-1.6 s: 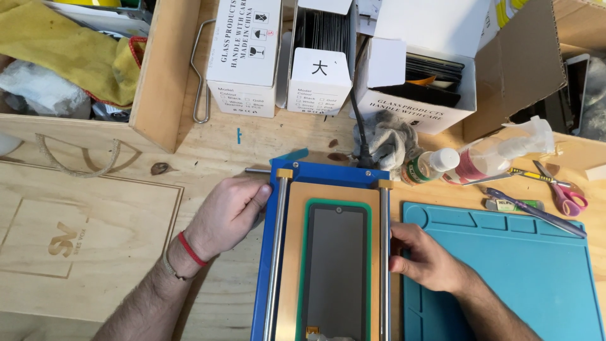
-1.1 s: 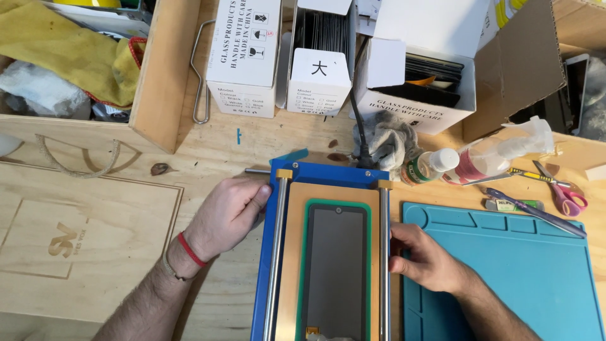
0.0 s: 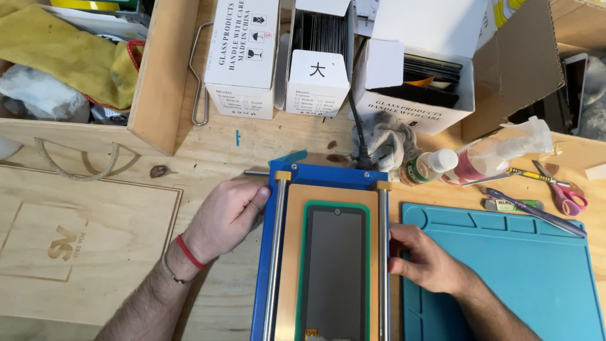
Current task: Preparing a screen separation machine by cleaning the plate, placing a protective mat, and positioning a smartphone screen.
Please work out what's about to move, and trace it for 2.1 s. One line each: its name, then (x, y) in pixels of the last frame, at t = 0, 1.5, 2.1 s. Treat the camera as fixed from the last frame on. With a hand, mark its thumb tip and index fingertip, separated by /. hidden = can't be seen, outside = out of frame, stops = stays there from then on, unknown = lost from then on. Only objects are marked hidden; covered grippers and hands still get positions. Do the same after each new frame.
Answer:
left hand: (268, 189)/(248, 213) (237, 176)/(238, 204) outside/(375, 224)

